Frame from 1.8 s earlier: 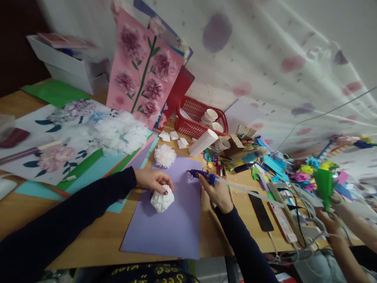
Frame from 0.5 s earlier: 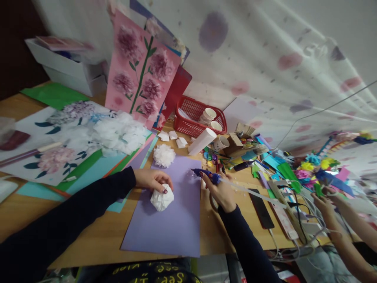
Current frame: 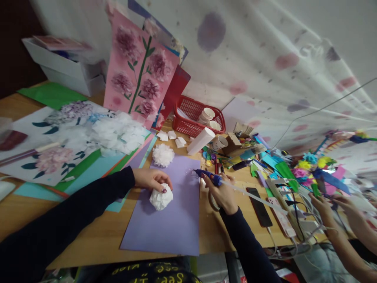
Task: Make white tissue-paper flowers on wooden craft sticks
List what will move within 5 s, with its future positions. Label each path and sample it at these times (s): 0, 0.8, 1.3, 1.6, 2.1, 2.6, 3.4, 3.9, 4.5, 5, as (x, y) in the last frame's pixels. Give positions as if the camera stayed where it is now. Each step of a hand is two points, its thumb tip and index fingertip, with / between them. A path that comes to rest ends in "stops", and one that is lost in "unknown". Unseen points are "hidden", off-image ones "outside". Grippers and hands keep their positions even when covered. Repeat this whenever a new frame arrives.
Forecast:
blue hot glue gun: (210, 178) (204, 176) (203, 175) (203, 178) (203, 177) (205, 179) (206, 185) (231, 184) (264, 206) (257, 205)
flat white tissue-paper flower: (161, 198) (161, 198) (161, 198) (161, 198) (161, 198) (161, 197) (161, 198) (163, 196) (189, 169) (195, 165)
left hand: (167, 195)/(171, 190) (167, 195)/(170, 190) (167, 195)/(171, 190) (168, 195)/(171, 191) (168, 195)/(171, 191) (167, 196)/(171, 190) (166, 196)/(171, 190) (167, 194)/(171, 188) (189, 169)/(182, 157) (191, 168)/(196, 161)
right hand: (203, 175)/(207, 185) (197, 173)/(204, 186) (196, 173)/(203, 186) (196, 176)/(204, 187) (195, 175)/(203, 187) (198, 177)/(204, 188) (199, 183)/(206, 194) (227, 178)/(222, 189) (266, 201)/(251, 207) (259, 200)/(246, 207)

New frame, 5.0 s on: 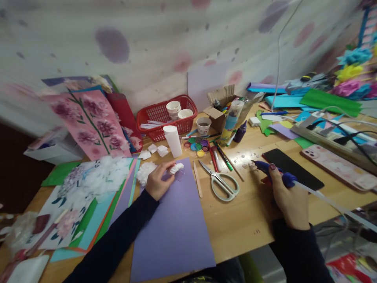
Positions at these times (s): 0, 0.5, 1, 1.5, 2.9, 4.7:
blue hot glue gun: (276, 174) (274, 174) (272, 174) (273, 174) (267, 180) (260, 190)
flat white tissue-paper flower: (176, 168) (181, 171) (182, 173) (180, 177) (182, 176) (177, 178)
left hand: (173, 174)/(175, 164) (175, 177)/(184, 173) (177, 183)/(185, 178) (173, 187)/(182, 181) (183, 194)/(185, 175) (177, 188)/(172, 171)
right hand: (272, 168)/(266, 182) (269, 169)/(264, 182) (268, 169)/(264, 183) (270, 169)/(265, 183) (265, 174)/(265, 188) unknown

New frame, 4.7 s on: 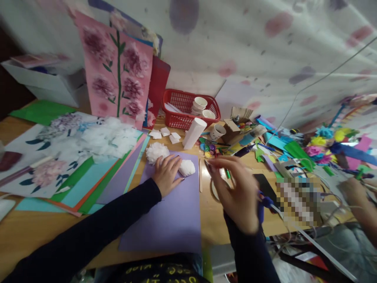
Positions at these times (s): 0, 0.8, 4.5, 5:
left hand: (184, 176)/(183, 159) (185, 172)/(186, 162) (183, 174)/(189, 167) (184, 176)/(189, 171)

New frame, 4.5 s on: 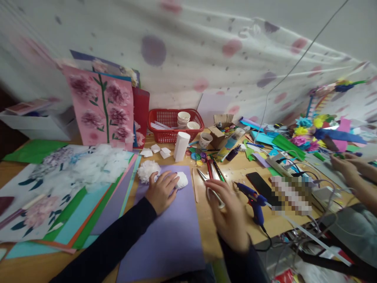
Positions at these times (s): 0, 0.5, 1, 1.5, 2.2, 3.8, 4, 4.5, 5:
flat white tissue-paper flower: (181, 180) (177, 174) (174, 179) (171, 181) (171, 178) (182, 175) (182, 175) (184, 184) (184, 184)
purple paper sheet: (165, 224) (165, 224) (165, 224) (165, 224) (165, 224) (165, 224) (165, 224) (167, 219) (154, 224)
wooden craft stick: (195, 185) (195, 185) (195, 185) hidden hidden hidden hidden (195, 174) (205, 190)
left hand: (175, 188)/(181, 180) (177, 190)/(182, 183) (168, 189)/(173, 187) (169, 192)/(169, 195) (168, 190)/(169, 192) (177, 184)/(182, 170) (179, 185)/(181, 171) (182, 221)/(172, 181) (169, 206)/(168, 178)

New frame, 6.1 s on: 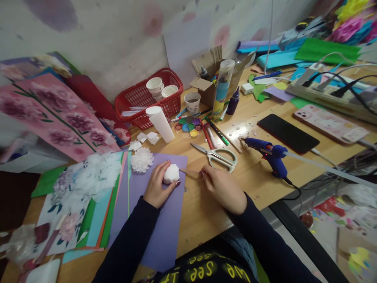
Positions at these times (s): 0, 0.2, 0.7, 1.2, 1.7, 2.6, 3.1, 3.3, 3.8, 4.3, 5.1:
flat white tissue-paper flower: (171, 174) (170, 174) (168, 174) (162, 176) (163, 176) (164, 179) (149, 186) (148, 186) (152, 186) (157, 180) (156, 188)
purple paper sheet: (156, 210) (156, 210) (156, 210) (156, 210) (155, 214) (152, 217) (152, 217) (152, 217) (152, 217) (156, 212) (150, 211)
wooden craft stick: (190, 173) (191, 171) (189, 172) (182, 164) (185, 162) (186, 162) (180, 165) (181, 163) (184, 159) (192, 154) (166, 155)
left hand: (176, 179)/(172, 163) (177, 181)/(171, 162) (178, 183)/(167, 161) (178, 181)/(169, 161) (175, 179)/(171, 164) (177, 179)/(171, 162) (166, 185)/(171, 180) (164, 185)/(170, 179) (166, 182)/(173, 167) (173, 181)/(162, 162) (185, 203)/(158, 176)
right hand: (204, 175)/(202, 179) (206, 172)/(203, 176) (204, 170)/(199, 175) (191, 145)/(191, 157) (192, 142)/(193, 153) (194, 137)/(196, 148) (189, 145)/(191, 154) (194, 144)/(194, 153) (207, 153)/(198, 157) (211, 156)/(201, 156) (164, 133)/(171, 144)

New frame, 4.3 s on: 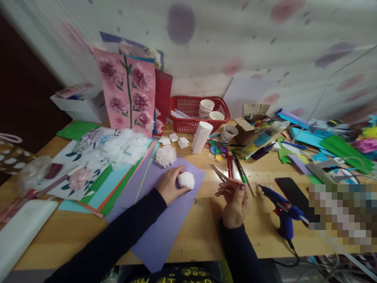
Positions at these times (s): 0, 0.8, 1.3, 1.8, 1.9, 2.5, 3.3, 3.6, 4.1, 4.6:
wooden craft stick: (222, 175) (194, 164) (195, 170) (194, 169) (194, 169) (196, 169) (199, 168) (185, 170) (176, 168) (175, 172)
left hand: (186, 188)/(185, 167) (188, 214)/(176, 177) (183, 222)/(180, 182) (182, 223)/(180, 182) (182, 223)/(180, 182) (181, 222)/(179, 182) (189, 234)/(184, 202) (184, 234)/(183, 207) (196, 216)/(190, 195) (200, 215)/(193, 194)
right hand: (242, 186)/(228, 181) (204, 146)/(200, 156) (197, 150)/(198, 162) stops

